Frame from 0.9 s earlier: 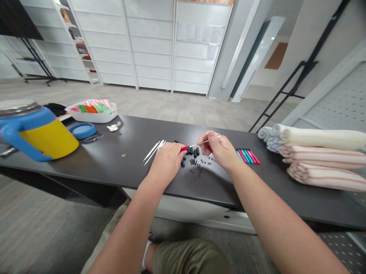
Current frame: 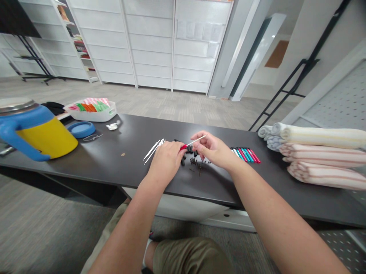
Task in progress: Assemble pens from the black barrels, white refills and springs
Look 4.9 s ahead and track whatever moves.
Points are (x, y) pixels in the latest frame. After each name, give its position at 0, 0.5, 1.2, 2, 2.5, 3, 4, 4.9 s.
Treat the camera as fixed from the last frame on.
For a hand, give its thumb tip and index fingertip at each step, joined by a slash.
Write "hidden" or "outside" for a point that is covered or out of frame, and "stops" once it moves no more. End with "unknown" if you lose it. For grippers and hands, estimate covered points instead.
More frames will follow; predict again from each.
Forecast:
right hand: (194, 145)/(193, 142) (193, 146)/(194, 146) (193, 148)/(193, 149) stops

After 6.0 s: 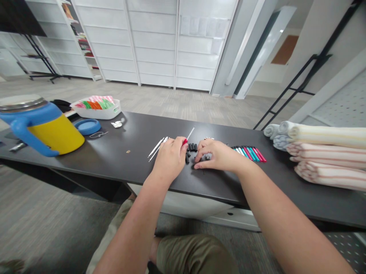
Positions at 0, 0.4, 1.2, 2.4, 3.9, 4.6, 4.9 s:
red pen barrel: (185, 142) (185, 142) (187, 145) (188, 146) (172, 137) (172, 137) (176, 139)
white pen refill: (190, 134) (191, 135) (196, 140) (197, 140) (174, 126) (174, 127) (181, 128)
small metal spring: hidden hidden (206, 137) (203, 137) (175, 123) (175, 123) (183, 124)
left hand: (185, 146)/(186, 144) (186, 146)/(186, 144) (188, 148)/(188, 147) (189, 150)/(190, 149) (174, 139)/(175, 139) (174, 140)/(174, 140) (178, 142)/(179, 140)
right hand: (196, 168)/(196, 164) (194, 169)/(196, 170) (210, 133)/(209, 130) (206, 135)/(207, 132) (190, 157)/(187, 154) (181, 165)/(180, 164) (194, 144)/(190, 141)

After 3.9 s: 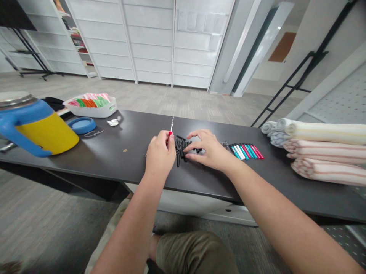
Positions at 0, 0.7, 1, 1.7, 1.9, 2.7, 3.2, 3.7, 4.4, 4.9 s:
red pen barrel: (170, 135) (170, 135) (174, 137) (182, 143) (182, 143) (185, 144) stops
white pen refill: (172, 124) (172, 125) (179, 126) (193, 136) (193, 135) hidden hidden hidden hidden hidden
small metal spring: (173, 120) (172, 121) (181, 122) (197, 133) (197, 133) hidden hidden hidden hidden hidden
black pen barrel: hidden hidden (190, 139) (206, 127) (206, 126) (194, 140) (194, 143) stops
left hand: (172, 137)/(173, 137) (172, 138)/(173, 138) (176, 140)/(177, 138) (185, 145)/(186, 144) (185, 145)/(186, 145) (187, 147)/(188, 145) (186, 146)/(188, 145) (185, 148)/(185, 147) (186, 148)/(186, 147) (188, 148)/(188, 145)
right hand: (188, 155)/(185, 152) (180, 163)/(179, 163) (192, 142)/(188, 139) (207, 127)/(209, 124) (206, 128)/(208, 124) (195, 143)/(196, 140) (195, 145)/(195, 146) (194, 146)/(196, 149) (193, 148)/(192, 150) (194, 148)/(192, 148)

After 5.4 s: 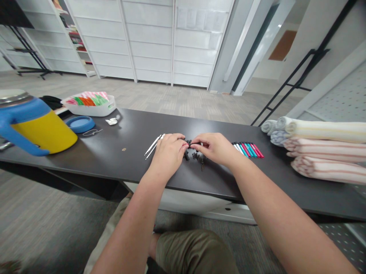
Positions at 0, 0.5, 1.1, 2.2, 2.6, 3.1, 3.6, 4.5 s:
red pen barrel: (185, 145) (185, 146) (184, 145) (185, 146) (185, 146) (169, 133) (174, 135) (180, 141)
black pen barrel: (194, 145) (194, 145) (194, 144) (194, 145) (194, 145) (172, 124) (175, 126) (190, 136)
left hand: (186, 146)/(187, 146) (186, 147)/(187, 147) (186, 147)/(187, 144) (187, 148)/(187, 148) (187, 148)/(187, 148) (171, 134)/(173, 134) (176, 135)/(178, 136) (183, 143)/(184, 143)
right hand: (193, 147)/(191, 147) (193, 147)/(191, 147) (193, 147)/(191, 147) (193, 148)/(190, 148) (192, 149)/(191, 149) (190, 150)/(188, 142) (187, 163)/(185, 154) (202, 133)/(198, 130)

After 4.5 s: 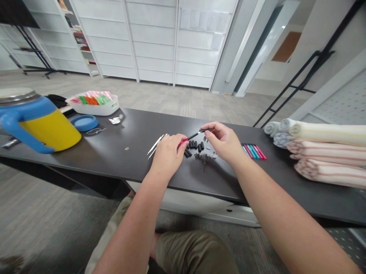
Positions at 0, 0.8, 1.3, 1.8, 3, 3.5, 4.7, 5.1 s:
black pen tip: (202, 131) (203, 134) (202, 136) (204, 134) (203, 134) (203, 136) (201, 138) (201, 139)
right hand: (205, 134)/(201, 130) (204, 136)/(200, 135) (200, 138)/(195, 134) (206, 134)/(202, 126) (204, 135)/(204, 126) (203, 135)/(205, 126) (201, 138)/(203, 129) (200, 138)/(202, 131)

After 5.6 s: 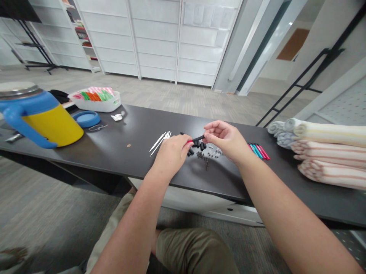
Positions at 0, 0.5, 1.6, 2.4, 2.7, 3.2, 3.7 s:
black pen barrel: (197, 139) (197, 139) (197, 141) (197, 140) (195, 141) (184, 139) (183, 139)
black pen tip: (204, 136) (204, 137) (202, 139) (202, 137) (201, 139) (190, 136) (188, 135)
left hand: (191, 144)/(192, 144) (190, 143)/(191, 143) (191, 145)/(191, 145) (192, 145)/(193, 145) (195, 146)/(191, 148) (186, 142)/(180, 147) (185, 143)/(177, 153)
right hand: (204, 136)/(205, 130) (204, 137)/(206, 129) (202, 140)/(205, 133) (204, 138)/(206, 133) (204, 138)/(205, 134) (219, 130)/(219, 133) (223, 135)/(222, 137)

